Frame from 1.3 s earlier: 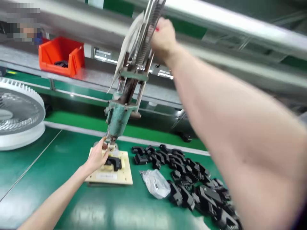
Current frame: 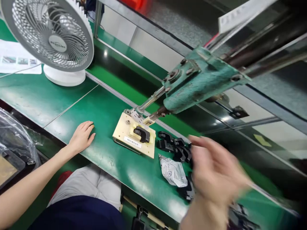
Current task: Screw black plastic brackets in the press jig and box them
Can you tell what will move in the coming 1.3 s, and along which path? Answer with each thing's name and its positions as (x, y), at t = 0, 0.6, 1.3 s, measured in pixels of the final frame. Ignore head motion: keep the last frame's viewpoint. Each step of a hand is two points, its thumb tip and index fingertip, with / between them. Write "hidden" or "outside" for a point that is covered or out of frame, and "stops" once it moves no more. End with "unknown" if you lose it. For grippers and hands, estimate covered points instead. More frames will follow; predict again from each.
black plastic bracket: (142, 134) (138, 157) (137, 173)
left hand: (94, 132)/(96, 127) (121, 159)/(119, 143) (117, 160)/(117, 140)

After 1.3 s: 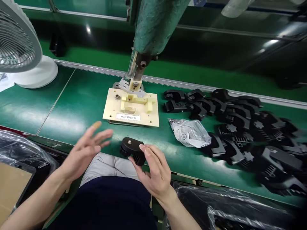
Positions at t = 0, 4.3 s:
black plastic bracket: (133, 150) outside
left hand: (99, 145)/(101, 123) outside

